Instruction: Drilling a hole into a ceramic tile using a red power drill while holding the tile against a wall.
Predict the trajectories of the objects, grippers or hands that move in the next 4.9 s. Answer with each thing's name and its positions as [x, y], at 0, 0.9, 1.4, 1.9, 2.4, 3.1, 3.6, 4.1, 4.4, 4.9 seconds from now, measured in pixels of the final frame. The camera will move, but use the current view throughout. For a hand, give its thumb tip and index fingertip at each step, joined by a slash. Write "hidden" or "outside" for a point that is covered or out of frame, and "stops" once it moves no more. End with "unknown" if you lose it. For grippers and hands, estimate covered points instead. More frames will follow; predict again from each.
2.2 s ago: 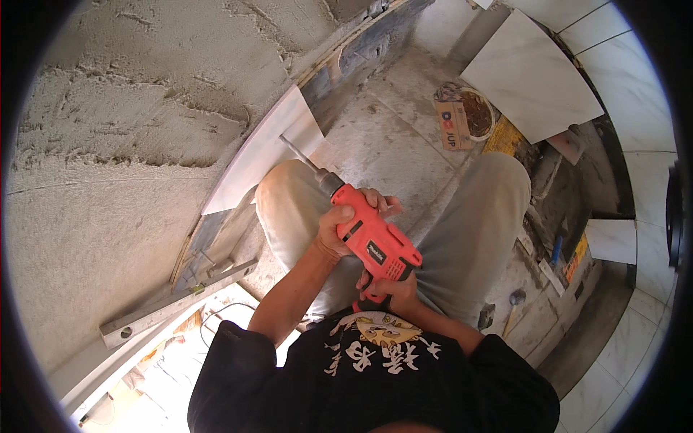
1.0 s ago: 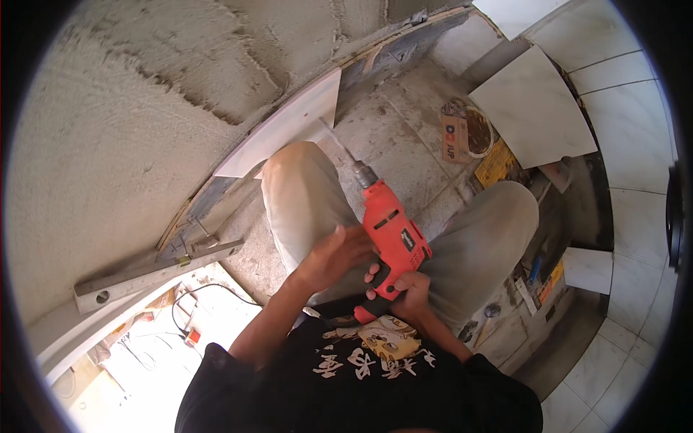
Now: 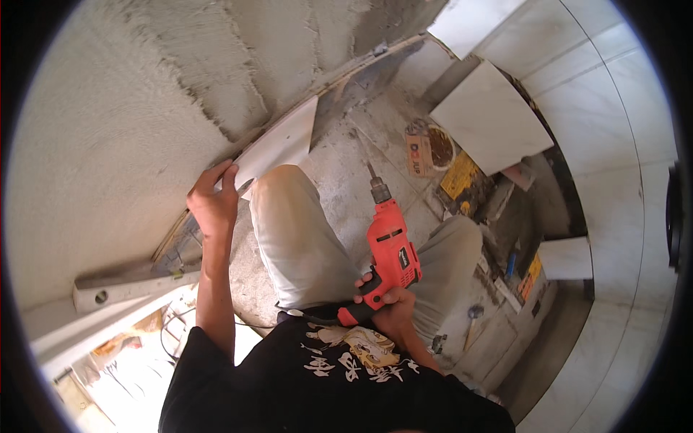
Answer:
red power drill: [391, 246] [378, 230] [371, 229] [379, 222] [374, 226] [359, 227] stops
left hand: [231, 166]/[224, 161] [221, 159]/[216, 155] [224, 161]/[218, 156] [336, 193]/[342, 196] [289, 247]/[261, 226] [329, 185]/[350, 187] [357, 192]/[354, 193] stops
right hand: [389, 300]/[374, 262] [389, 268]/[364, 241] [383, 269]/[356, 244] [392, 258]/[367, 233] [390, 269]/[361, 241] [373, 270]/[342, 243] [369, 266]/[343, 241] stops

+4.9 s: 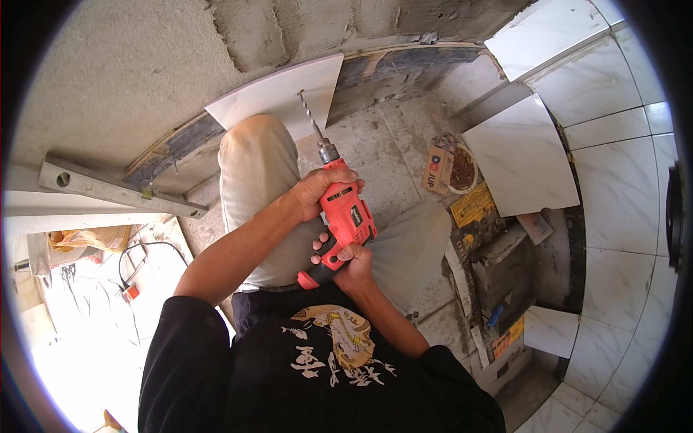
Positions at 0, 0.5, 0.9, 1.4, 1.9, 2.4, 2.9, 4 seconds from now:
right hand: [344, 258]/[328, 226] [344, 257]/[328, 226] [356, 248]/[339, 225] [356, 253]/[336, 226] [355, 251]/[335, 224] [357, 255]/[337, 231] stops

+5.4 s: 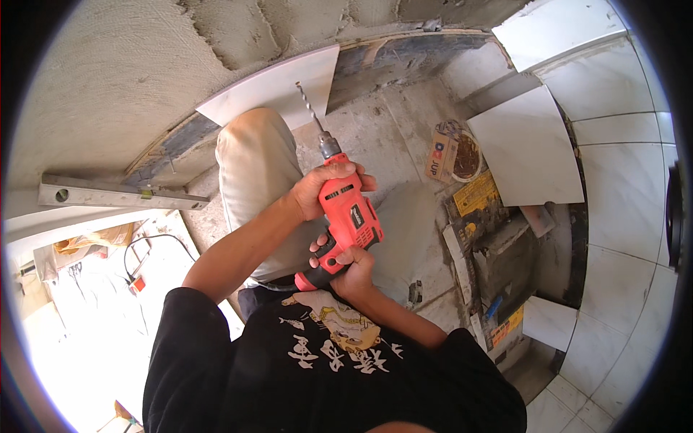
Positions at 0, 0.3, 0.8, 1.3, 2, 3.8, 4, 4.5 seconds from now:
right hand: [344, 259]/[330, 230] [344, 259]/[329, 228] [345, 258]/[326, 228] [348, 261]/[330, 236] [342, 263]/[328, 232] [331, 263]/[318, 230] stops

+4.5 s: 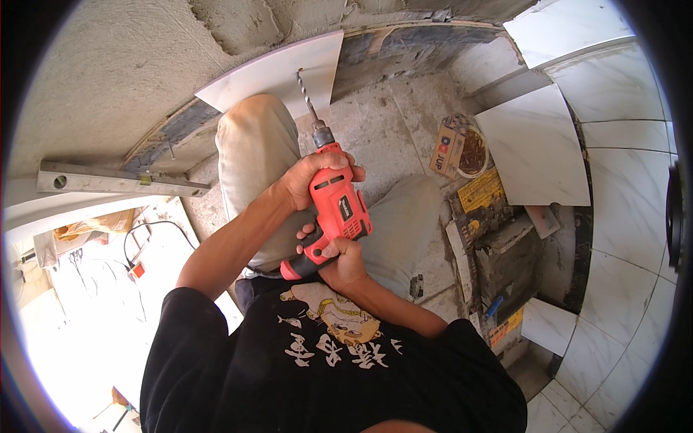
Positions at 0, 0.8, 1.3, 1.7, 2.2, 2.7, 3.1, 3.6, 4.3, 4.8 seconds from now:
right hand: [330, 253]/[315, 219] [330, 260]/[321, 233] [328, 256]/[316, 225] [330, 257]/[318, 222] [330, 256]/[317, 222] [329, 258]/[317, 225] [329, 257]/[319, 232] [328, 256]/[318, 229] [326, 254]/[316, 223] [327, 255]/[319, 229]

